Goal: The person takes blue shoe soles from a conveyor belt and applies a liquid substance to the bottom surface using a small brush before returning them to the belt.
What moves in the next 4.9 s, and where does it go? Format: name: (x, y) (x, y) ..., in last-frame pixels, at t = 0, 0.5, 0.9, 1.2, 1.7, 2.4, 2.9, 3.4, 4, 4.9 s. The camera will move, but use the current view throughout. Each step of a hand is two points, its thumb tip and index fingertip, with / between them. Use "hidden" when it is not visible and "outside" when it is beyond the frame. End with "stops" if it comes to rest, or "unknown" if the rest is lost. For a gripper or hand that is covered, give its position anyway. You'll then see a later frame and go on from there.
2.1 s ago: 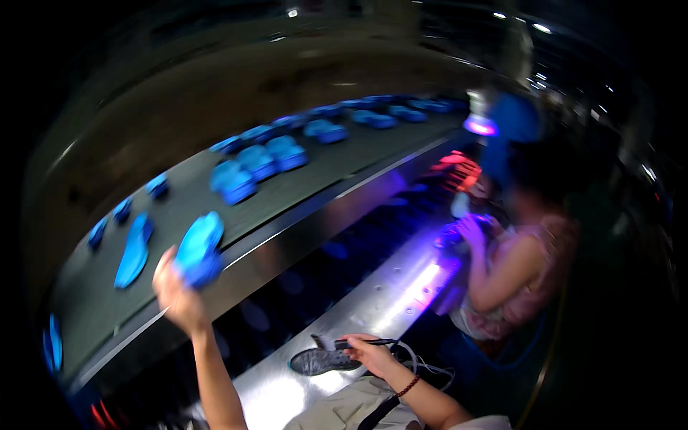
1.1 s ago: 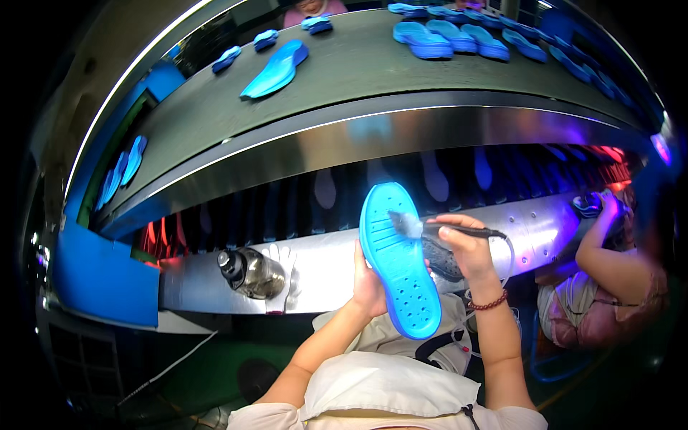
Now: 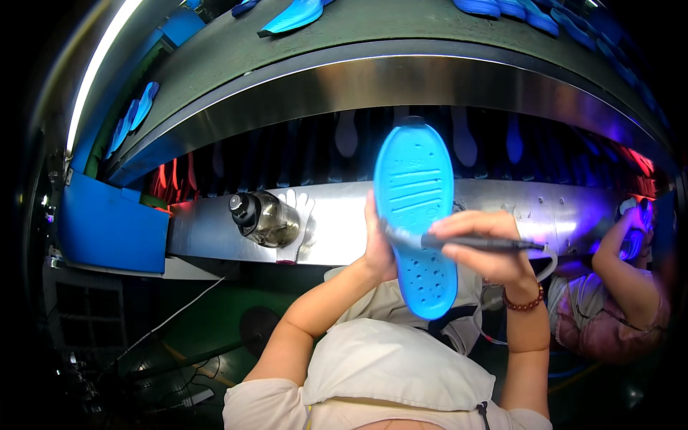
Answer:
blue shoe sole: (417, 219) (384, 184) (376, 174) (425, 159) (451, 244) (428, 232) (419, 215) (409, 206) (405, 154) (449, 145)
black-handled brush with tube: (457, 242) (468, 256) (477, 270) (459, 257) (483, 279) (503, 277) (479, 239) (471, 250) (477, 258) (453, 318)
left hand: (364, 191)/(429, 190) (319, 182)/(401, 163) (310, 165)/(395, 146) (371, 190)/(422, 177) (425, 224)/(443, 236) (378, 204)/(406, 214) (375, 180)/(434, 185) (350, 171)/(420, 164) (341, 156)/(424, 146) (387, 142)/(436, 150)
right hand: (451, 244)/(442, 230) (456, 267)/(451, 251) (465, 276)/(459, 259) (456, 266)/(449, 247) (476, 291)/(466, 280) (497, 280)/(491, 267) (471, 245)/(469, 229) (454, 268)/(452, 253) (482, 268)/(480, 248) (447, 318)/(440, 304)

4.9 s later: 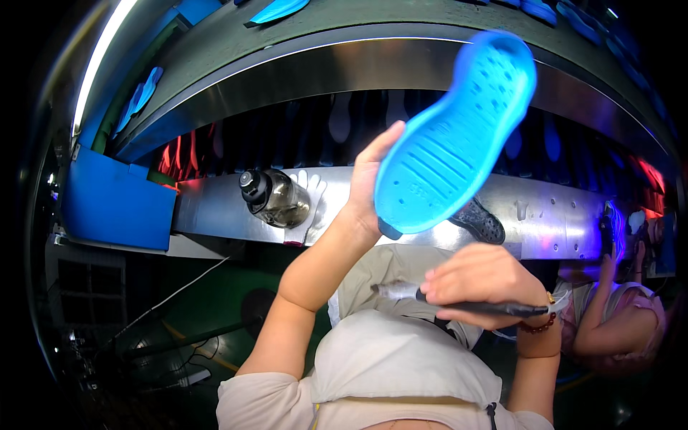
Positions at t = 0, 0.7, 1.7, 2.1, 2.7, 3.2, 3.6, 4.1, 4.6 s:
blue shoe sole: (460, 134) (445, 228) (427, 199) (430, 194) (425, 187) (409, 184) (415, 183) outside outside
black-handled brush with tube: (457, 301) (504, 257) (471, 171) (472, 166) (445, 205) (492, 201) (480, 217) (518, 214) (535, 226)
left hand: (400, 128)/(448, 138) (433, 199)/(438, 214) (430, 184)/(436, 193) (422, 182)/(430, 192) (412, 178)/(428, 182) (369, 177)/(404, 179) (375, 182)/(407, 182) (297, 19)/(338, 4) (453, 1)/outside
right hand: (451, 300)/(446, 286) (493, 272)/(485, 257) (449, 167)/(454, 185) (455, 158)/(459, 174) (430, 207)/(443, 188) (505, 193)/(484, 191) (464, 206)/(456, 201) (543, 226)/(525, 206) (551, 228)/(538, 217)

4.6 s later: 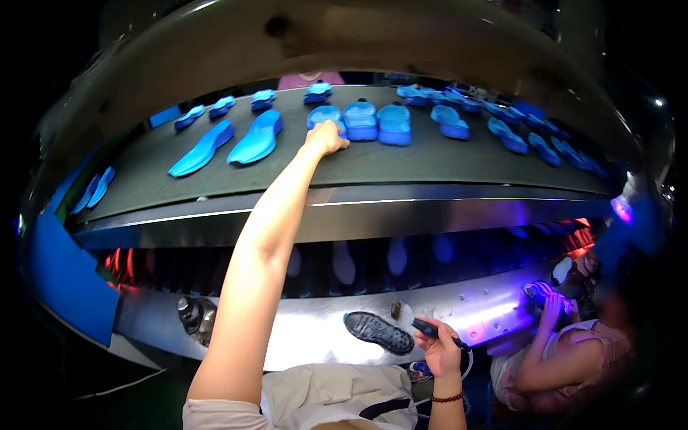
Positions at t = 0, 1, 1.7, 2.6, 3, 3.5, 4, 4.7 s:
blue shoe sole: (326, 120) (325, 243) (340, 348) (327, 331) (303, 304) (292, 292) (333, 289) (342, 344)
black-handled brush with tube: (427, 328) (442, 328) (372, 314) (365, 347) (366, 351) (375, 351) (365, 359) (390, 365)
left hand: (348, 147)/(339, 131) (279, 296)/(305, 270) (297, 321)/(357, 325) (283, 304)/(340, 302) (249, 297)/(318, 286) (237, 282)/(302, 265) (288, 310)/(332, 295) (320, 324)/(340, 337)
right hand: (443, 326)/(429, 320) (442, 330)/(440, 319) (373, 313)/(370, 306) (362, 350)/(354, 340) (363, 362)/(358, 349) (372, 371)/(367, 358) (367, 363)/(360, 350) (387, 373)/(376, 366)

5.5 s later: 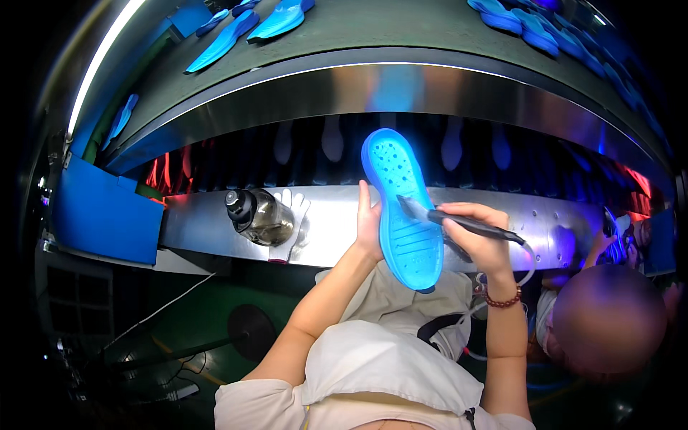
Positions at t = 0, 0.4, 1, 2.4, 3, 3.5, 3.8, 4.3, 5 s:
blue shoe sole: (402, 209) (398, 210) (390, 168) (432, 238) (445, 205) (426, 213) (430, 206) outside outside
black-handled brush with tube: (454, 220) (463, 236) (469, 254) (495, 261) (473, 229) (475, 227) (483, 270) (501, 253) (479, 242)
left hand: (356, 178)/(417, 177) (348, 180)/(413, 171) (333, 157)/(417, 146) (423, 214)/(428, 223) (403, 196)/(429, 200) (397, 205)/(421, 205) (385, 205)/(409, 204) (313, 15)/(361, 23) (464, 48)/(460, 46)
right hand: (444, 230)/(443, 214) (443, 263)/(440, 245) (468, 265)/(466, 245) (488, 275)/(480, 264) (476, 230)/(468, 221) (466, 219)/(468, 207) (496, 267)/(484, 261) (512, 256)/(507, 250) (488, 240)/(484, 238)

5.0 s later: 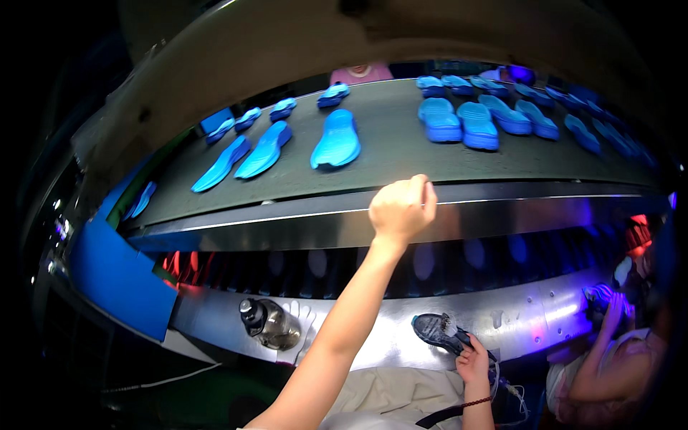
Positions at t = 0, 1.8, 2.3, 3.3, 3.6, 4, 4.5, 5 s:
right hand: (473, 336)/(470, 334) (459, 335)/(454, 333) (465, 337)/(460, 337) (469, 337)/(464, 336) (471, 336)/(466, 336) (473, 336)/(468, 336) stops

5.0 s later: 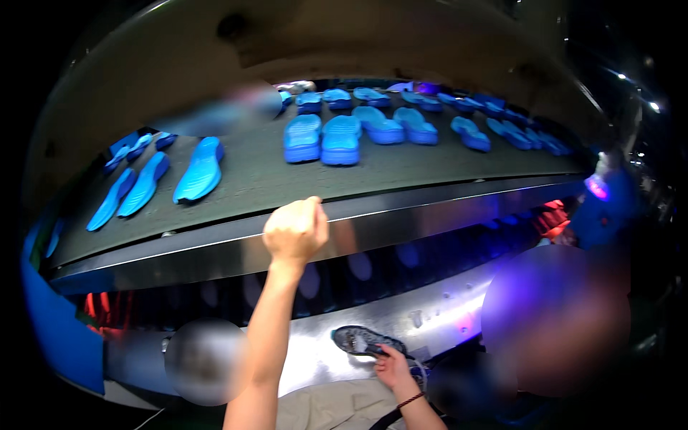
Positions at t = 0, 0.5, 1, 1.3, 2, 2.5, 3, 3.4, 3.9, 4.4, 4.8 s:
blue shoe sole: (302, 139) (302, 139) (302, 139) (302, 139) (331, 130) (307, 188) (301, 366) (289, 373) (341, 340) (362, 341) (321, 327)
black-handled brush with tube: (380, 350) (374, 350) (366, 348) (365, 347) (368, 349) (384, 348) (384, 350) (380, 347) (393, 340) (388, 305) (377, 377)
left hand: (316, 206)/(316, 202) (309, 202)/(311, 200) (305, 198)/(305, 194) (313, 180)/(299, 149) (351, 146)/(339, 137) (280, 187)/(279, 184) (273, 361)/(306, 361) (273, 361)/(293, 362) (304, 331)/(349, 332) (324, 324)/(375, 324) (285, 319)/(336, 314)
right hand: (384, 346)/(378, 346) (377, 344)/(371, 343) (372, 341)/(366, 342) (371, 341)/(366, 341) (372, 343)/(365, 342) (390, 346)/(382, 343) (381, 347)/(378, 341) (377, 345)/(373, 340) (394, 344)/(387, 336) (380, 307)/(379, 298) (362, 375)/(359, 366)

